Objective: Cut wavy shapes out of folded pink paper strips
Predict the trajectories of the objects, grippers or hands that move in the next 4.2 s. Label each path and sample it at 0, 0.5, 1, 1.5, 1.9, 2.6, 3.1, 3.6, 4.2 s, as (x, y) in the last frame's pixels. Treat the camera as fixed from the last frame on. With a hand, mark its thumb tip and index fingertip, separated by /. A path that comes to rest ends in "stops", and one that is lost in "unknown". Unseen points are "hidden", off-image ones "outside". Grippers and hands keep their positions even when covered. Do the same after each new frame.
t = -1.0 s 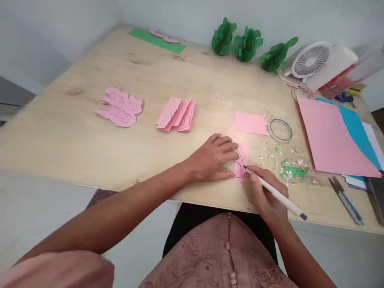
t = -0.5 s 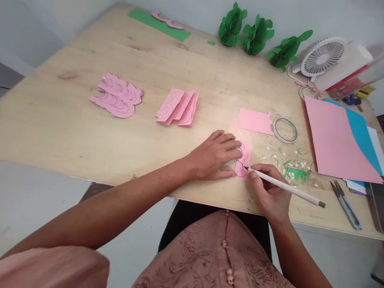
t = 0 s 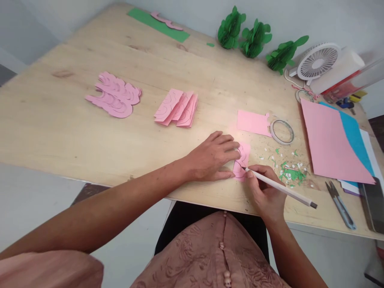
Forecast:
white pen: (280, 187) (275, 188) (277, 189) (278, 189) (278, 189) (277, 189) (276, 189) (272, 189) (268, 188)
right hand: (249, 173)/(247, 171) (247, 174)/(246, 171) (247, 174)/(246, 174) (248, 175)/(247, 175) (248, 175)/(247, 177) (247, 176)/(246, 179) (246, 176)/(245, 178) (243, 176)/(241, 178) (240, 176)/(238, 177)

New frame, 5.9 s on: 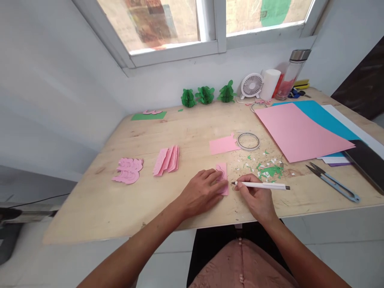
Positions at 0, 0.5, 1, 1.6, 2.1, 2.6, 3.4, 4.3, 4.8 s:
white pen: (261, 186) (261, 187) (261, 187) (265, 188) (262, 199) stops
wavy pink paper template: (221, 176) (222, 177) (218, 169) (214, 173) (233, 179) (237, 183) (237, 187) stops
folded pink strip with traced outline: (223, 179) (224, 180) (220, 170) (219, 170) (219, 170) (219, 170) (220, 169) (180, 154) (181, 156)
left hand: (221, 194)/(227, 185) (222, 194)/(225, 188) (212, 184)/(218, 182) (205, 180)/(209, 177) (232, 197)/(237, 192) (241, 210)/(241, 200) (219, 176)/(216, 166) (181, 161)/(180, 162) (180, 167)/(173, 155)

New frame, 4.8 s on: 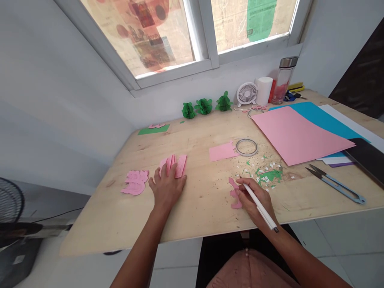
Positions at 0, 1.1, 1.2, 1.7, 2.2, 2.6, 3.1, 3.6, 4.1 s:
white pen: (259, 206) (259, 206) (259, 206) (259, 206) (258, 206) (258, 206) (257, 206) (247, 223) (246, 227)
wavy pink paper template: (235, 194) (235, 194) (234, 194) (235, 194) (234, 194) (234, 193) (234, 194) (230, 184) (230, 184)
plain pink paper strip: (221, 152) (221, 152) (221, 152) (221, 152) (221, 152) (219, 151) (210, 177) (206, 198) (207, 208)
left hand: (182, 176)/(175, 165) (183, 173)/(181, 168) (183, 173)/(181, 168) (201, 168)/(201, 162) (214, 166)/(213, 160) (206, 160)/(209, 163) (196, 192)/(200, 193) (199, 217)/(205, 218) (196, 217)/(201, 220)
right hand: (239, 191)/(236, 185) (238, 192)/(236, 185) (238, 192)/(235, 185) (238, 192)/(235, 185) (238, 192)/(235, 185) (238, 191)/(234, 185) (237, 191)/(234, 185) (234, 206)/(225, 194) (230, 207)/(227, 204)

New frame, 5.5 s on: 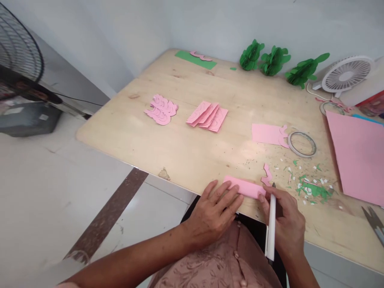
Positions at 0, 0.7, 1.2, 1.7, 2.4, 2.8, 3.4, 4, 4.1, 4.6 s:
white pen: (272, 222) (270, 222) (272, 223) (270, 222) (269, 221) (271, 226) (260, 238) (261, 238) (263, 239) (271, 244)
right hand: (261, 197)/(263, 191) (260, 197)/(262, 192) (262, 196)/(262, 192) (264, 196)/(264, 191) (265, 196)/(265, 190) (265, 202)/(265, 193) (250, 209)/(244, 203) (254, 210)/(247, 204) (255, 211)/(250, 204) (266, 213)/(259, 207)

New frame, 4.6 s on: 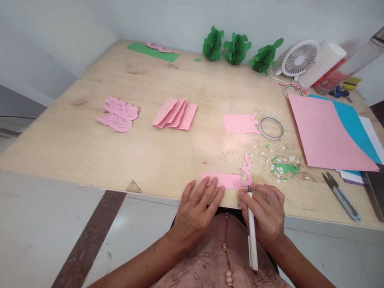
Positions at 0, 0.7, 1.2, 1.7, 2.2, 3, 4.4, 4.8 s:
white pen: (252, 229) (251, 218) (252, 218) (254, 207) (248, 206) (246, 217) (252, 223) (269, 229)
left hand: (214, 204)/(223, 190) (214, 204)/(224, 190) (214, 204)/(223, 191) (214, 204)/(223, 190) (216, 204)/(226, 190) (218, 205)/(228, 192) (233, 205)/(239, 190) (234, 204)/(238, 191)
right hand: (245, 201)/(239, 197) (246, 195)/(241, 188) (246, 195)/(241, 187) (246, 189)/(244, 177) (244, 188)/(237, 180) (246, 197)/(238, 191) (250, 200)/(242, 192) (259, 201)/(251, 191)

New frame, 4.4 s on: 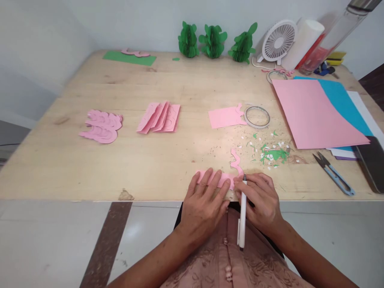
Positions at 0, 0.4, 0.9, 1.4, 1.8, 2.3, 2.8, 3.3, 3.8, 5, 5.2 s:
white pen: (243, 213) (259, 216) (282, 200) (272, 196) (274, 196) (271, 197) (271, 198) (276, 196) (258, 215) (271, 200) (270, 201)
left hand: (225, 198)/(229, 183) (226, 197)/(229, 184) (225, 195)/(228, 181) (226, 192)/(229, 183) (227, 192)/(230, 184) (226, 190)/(229, 186) (227, 193)/(234, 183) stops
right hand: (241, 191)/(231, 184) (248, 191)/(240, 182) (251, 185)/(246, 182) (244, 181)/(241, 182) (244, 182)/(242, 183) (243, 182)/(240, 183) (243, 182)/(241, 184) (246, 181)/(244, 181) (240, 191)/(231, 181) (245, 183)/(243, 185) (245, 183)/(243, 184)

